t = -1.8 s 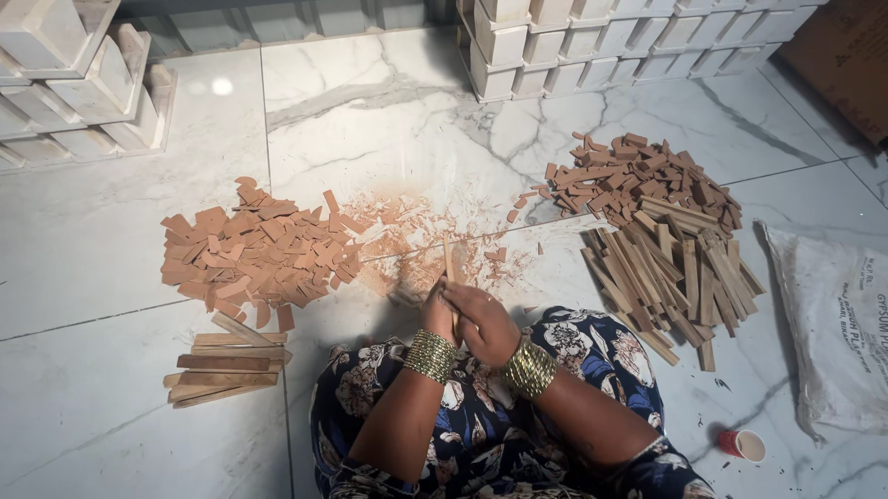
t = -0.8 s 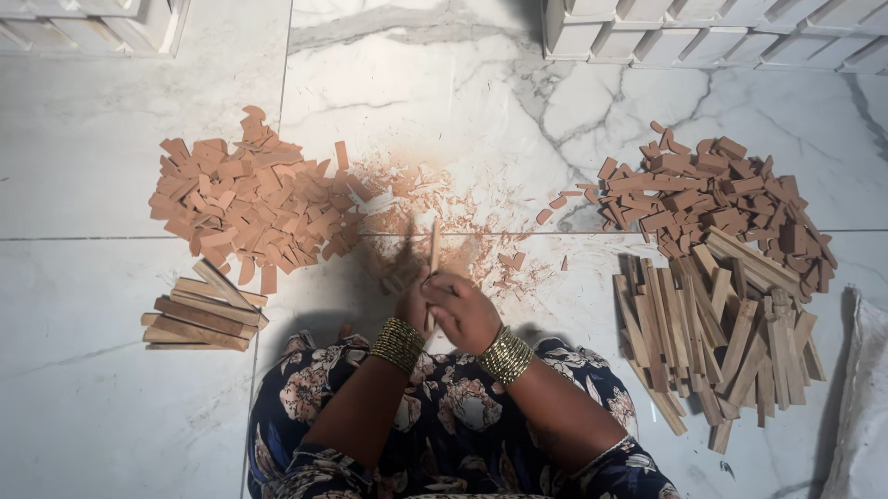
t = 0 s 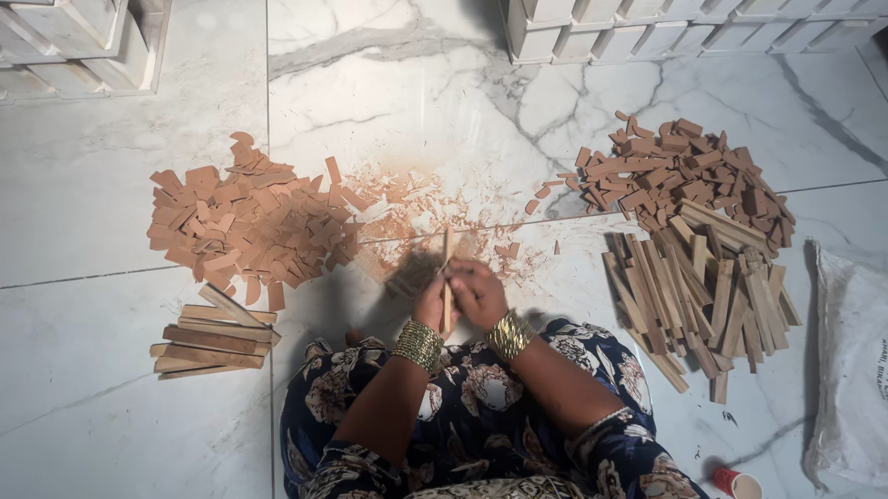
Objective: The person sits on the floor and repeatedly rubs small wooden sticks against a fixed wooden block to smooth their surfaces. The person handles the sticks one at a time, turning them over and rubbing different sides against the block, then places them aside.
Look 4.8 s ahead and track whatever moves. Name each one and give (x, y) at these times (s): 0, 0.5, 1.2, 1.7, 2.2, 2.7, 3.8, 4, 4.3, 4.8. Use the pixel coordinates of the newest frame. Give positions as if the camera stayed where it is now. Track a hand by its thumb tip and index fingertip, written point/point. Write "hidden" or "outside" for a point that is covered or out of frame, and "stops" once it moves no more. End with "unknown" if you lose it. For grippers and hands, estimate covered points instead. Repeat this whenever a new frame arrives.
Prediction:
pale flat wooden stick: (447, 283) (451, 283) (464, 310) (443, 295) (428, 279) (449, 298) (420, 293) (354, 284) (242, 358) (224, 328)
small brown sandpaper piece: (447, 270) (447, 271) (467, 281) (443, 289) (461, 317) (453, 311) (459, 321) (437, 286) (287, 323) (396, 314)
left hand: (440, 262)/(456, 266) (435, 263)/(465, 280) (450, 280)/(481, 293) (428, 268)/(453, 262) (412, 259)/(427, 256) (442, 276)/(458, 280) (409, 253)/(416, 236) (352, 258)/(354, 250) (244, 324)/(254, 309) (247, 318)/(231, 320)
right hand: (458, 281)/(450, 276) (455, 284)/(451, 271) (471, 297)/(469, 283) (450, 306)/(444, 290) (479, 331)/(470, 314) (464, 323)/(456, 306) (462, 304)/(454, 293) (443, 293)/(437, 281) (308, 338)/(301, 333) (297, 366)/(294, 353)

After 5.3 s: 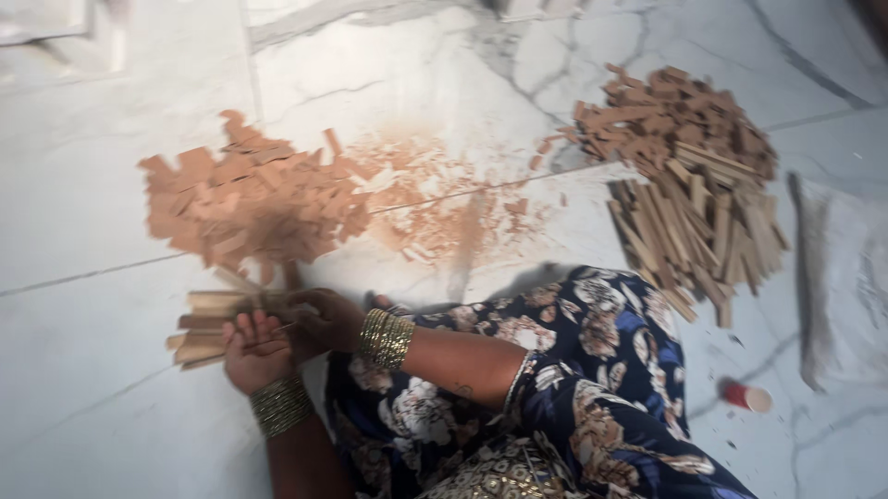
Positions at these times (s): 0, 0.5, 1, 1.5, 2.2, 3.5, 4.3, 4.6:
pale flat wooden stick: (632, 235) (632, 235) (632, 235) (613, 238) (452, 246) (458, 227) (433, 227) (457, 224)
small brown sandpaper piece: (507, 262) (588, 247) (634, 264) (617, 257) (489, 235) hidden (483, 267) (463, 249)
left hand: (230, 330)/(233, 314) (440, 258)/(444, 244) (593, 250)/(588, 243) (590, 235)/(576, 232) (448, 264)/(447, 230) (445, 241)/(455, 227) (431, 235)/(427, 224) (443, 234)/(456, 227)
right hand: (302, 313)/(296, 296) (590, 256)/(585, 236) (615, 267)/(643, 251) (599, 259)/(610, 243) (484, 242)/(485, 217) (460, 272)/(456, 229) (503, 231)/(469, 244) (471, 255)/(465, 225)

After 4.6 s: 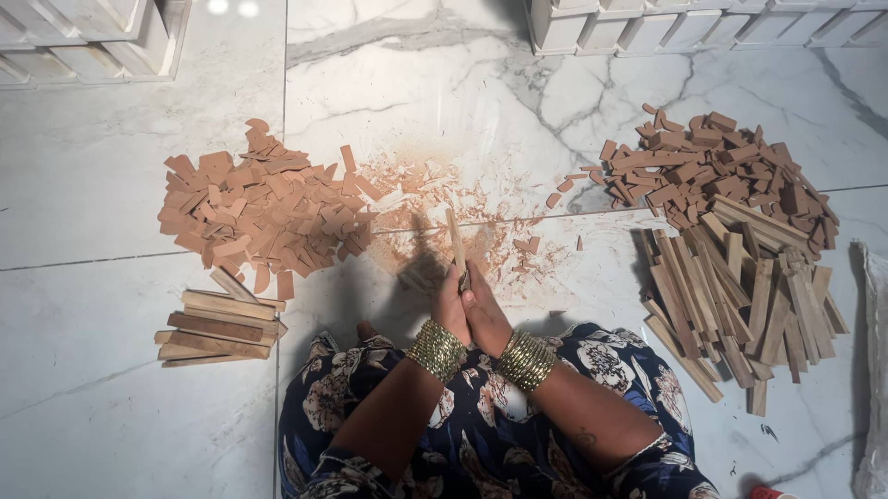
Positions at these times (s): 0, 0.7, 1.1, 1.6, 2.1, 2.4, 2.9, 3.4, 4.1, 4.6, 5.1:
pale flat wooden stick: (459, 255) (448, 256) (458, 280) (468, 295) (467, 301) (436, 263) (425, 261) (440, 272) (437, 269) (437, 271) (444, 277)
small brown sandpaper piece: (466, 281) (463, 277) (472, 263) (475, 255) (478, 252) (445, 305) (446, 300) (450, 284) (452, 278) stops
left hand: (449, 263)/(465, 257) (442, 258)/(453, 247) (448, 264)/(462, 274) (458, 276)/(468, 294) (456, 280)/(469, 289) (428, 260)/(445, 274) (418, 257)/(438, 255) (429, 255)/(454, 252) (423, 258)/(446, 244) (423, 259)/(446, 257) (429, 265)/(455, 252)
right hand: (472, 290)/(473, 256) (463, 291)/(464, 259) (470, 278)/(462, 261) (473, 268)/(463, 254) (479, 259)/(471, 244) (446, 318)/(434, 303) (447, 312)/(435, 294) (452, 305)/(442, 283) (450, 298)/(440, 277) stops

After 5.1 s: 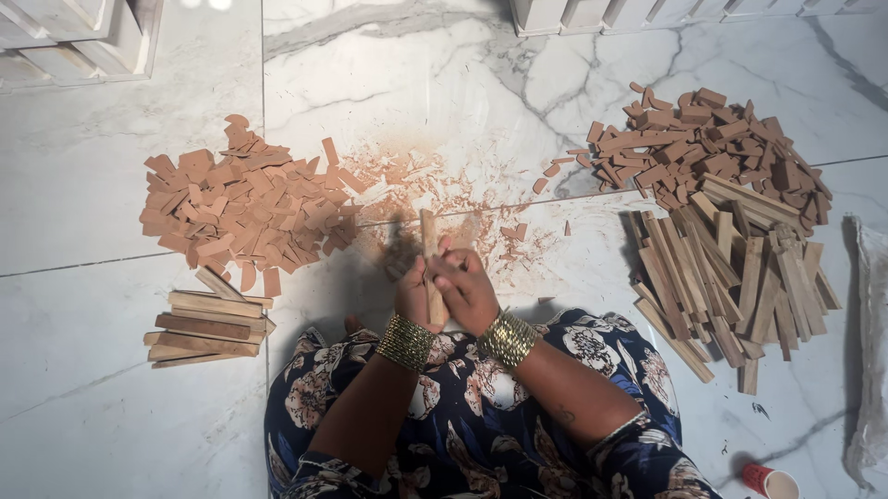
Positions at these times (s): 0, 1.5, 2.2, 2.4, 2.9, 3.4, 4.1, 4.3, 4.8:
pale flat wooden stick: (433, 268) (456, 281) (429, 264) (426, 259) (465, 286) (419, 253) (475, 282) stops
small brown sandpaper piece: (440, 266) (457, 247) (440, 263) (440, 275) (477, 223) (430, 289) (500, 213) (494, 220) (484, 224)
left hand: (417, 256)/(443, 242) (451, 264)/(467, 264) (418, 246)/(433, 250) (417, 245)/(435, 249) (457, 267)/(474, 266) (410, 242)/(426, 241) (466, 267)/(486, 260) (460, 265)/(474, 259) (467, 270)/(471, 256)
right hand: (439, 284)/(429, 266) (463, 254)/(456, 236) (444, 276)/(438, 261) (441, 289)/(433, 273) (477, 229)/(473, 217) (428, 307)/(418, 295) (505, 218)/(498, 206) (492, 230)/(484, 222) (495, 224)/(491, 212)

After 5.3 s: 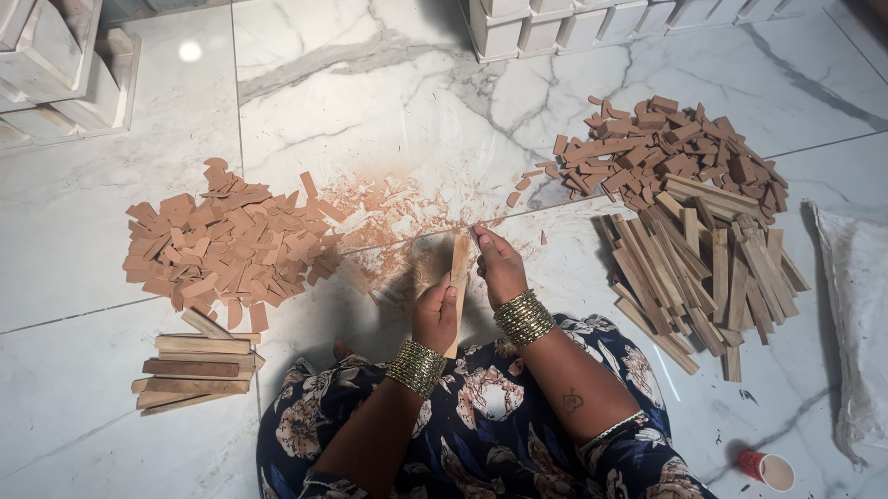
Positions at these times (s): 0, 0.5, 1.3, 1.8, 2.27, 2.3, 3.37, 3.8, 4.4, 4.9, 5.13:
pale flat wooden stick: (457, 295) (384, 270) (449, 304) (422, 282) (388, 276) (403, 280) (453, 318) (448, 317) (452, 318) (453, 319) (426, 300)
small brown sandpaper piece: (477, 231) (427, 297) (452, 249) (426, 282) (415, 294) (419, 290) (435, 267) (434, 264) (448, 252) (451, 254) (430, 283)
left hand: (453, 289)/(452, 273) (372, 261)/(383, 254) (435, 285)/(454, 285) (404, 271)/(424, 272) (380, 264)/(397, 269) (390, 271)/(407, 271) (439, 291)/(448, 281) (430, 286)/(451, 291) (441, 290)/(454, 292) (444, 286)/(456, 293) (404, 267)/(417, 267)
right hand: (483, 237)/(472, 230) (435, 295)/(425, 290) (453, 259)/(448, 245) (430, 291)/(423, 278) (419, 306)/(411, 295) (422, 298)/(415, 287) (439, 271)/(436, 259) (439, 274)/(435, 261) (450, 259)/(446, 247) (455, 257)/(451, 246) (434, 289)/(428, 279)

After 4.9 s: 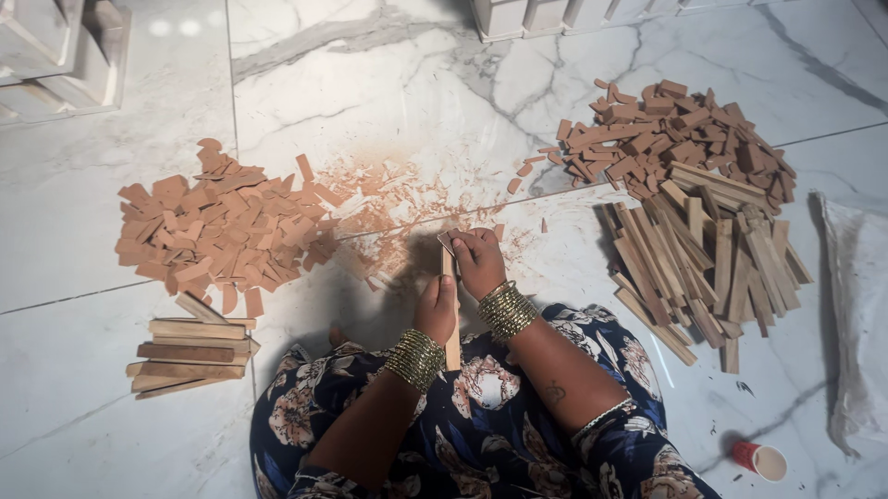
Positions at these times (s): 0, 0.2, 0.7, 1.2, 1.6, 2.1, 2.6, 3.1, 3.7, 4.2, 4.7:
pale flat wooden stick: (451, 306) (423, 287) (412, 284) (431, 300) (430, 297) (410, 287) (386, 274) (388, 268) (388, 266) (397, 271) (413, 281)
small brown sandpaper piece: (450, 241) (428, 270) (419, 278) (420, 270) (421, 269) (412, 282) (407, 296) (407, 306) (405, 307) (409, 301) (422, 283)
left hand: (442, 274)/(454, 280) (401, 253)/(415, 253) (389, 253)/(409, 252) (413, 265)/(430, 269) (411, 263)/(428, 275) (395, 257)/(411, 260) (373, 249)/(395, 252) (376, 247)/(395, 248) (372, 250)/(387, 246) (381, 250)/(403, 253) (398, 251)/(418, 258)
right hand: (454, 244)/(450, 233) (432, 276)/(426, 266) (428, 284)/(421, 275) (427, 280)/(419, 270) (426, 274)/(417, 265) (420, 288)/(411, 278) (418, 301)/(408, 290) (420, 311)/(410, 301) (418, 318)/(407, 308) (423, 310)/(412, 298) (430, 292)/(420, 288)

